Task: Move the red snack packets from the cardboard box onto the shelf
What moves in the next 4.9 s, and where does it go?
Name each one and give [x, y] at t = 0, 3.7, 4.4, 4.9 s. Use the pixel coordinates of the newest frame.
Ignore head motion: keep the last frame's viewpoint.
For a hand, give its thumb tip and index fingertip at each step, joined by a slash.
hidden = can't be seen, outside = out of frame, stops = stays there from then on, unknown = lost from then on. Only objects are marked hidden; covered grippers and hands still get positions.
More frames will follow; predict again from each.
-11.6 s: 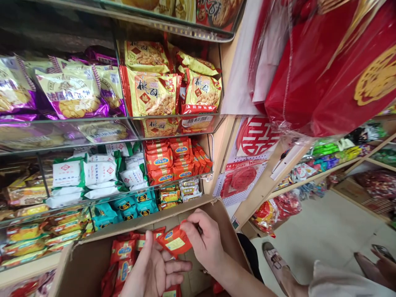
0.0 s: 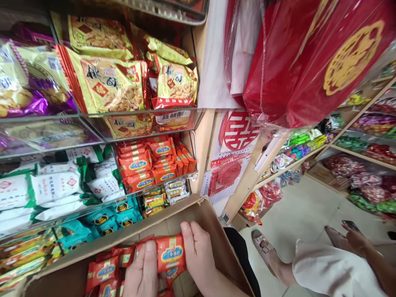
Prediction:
red snack packet: [170, 254] [183, 174] hidden hidden
left hand: [157, 240]/[159, 261] [162, 261]/[163, 249] unknown
right hand: [183, 224]/[188, 243] [188, 187]/[188, 170] [178, 143]/[177, 144] [170, 217]/[175, 212]

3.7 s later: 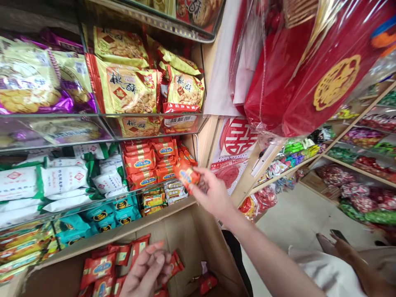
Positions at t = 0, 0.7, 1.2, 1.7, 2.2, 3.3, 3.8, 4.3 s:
red snack packet: [174, 265] [174, 265] [174, 265] [166, 276] [167, 261] [149, 260] [155, 248] [158, 245]
right hand: [191, 187]/[191, 171] [182, 145]/[180, 146] [172, 214]/[175, 210] [173, 275]/[167, 267] [168, 277]/[167, 262] [166, 235]/[163, 246] [170, 223]/[169, 235] [172, 223]/[169, 226]

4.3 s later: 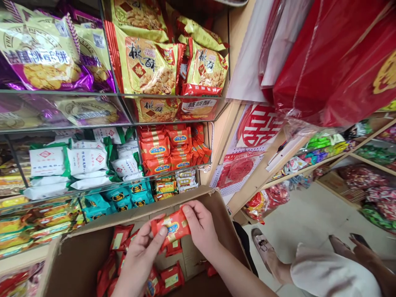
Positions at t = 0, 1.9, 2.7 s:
red snack packet: [143, 240] [143, 240] [175, 241]
left hand: [164, 225]/[161, 213] [166, 251]/[167, 250] [130, 259]/[140, 231]
right hand: [186, 209]/[182, 211] [197, 132]/[194, 131] [179, 249]/[180, 244]

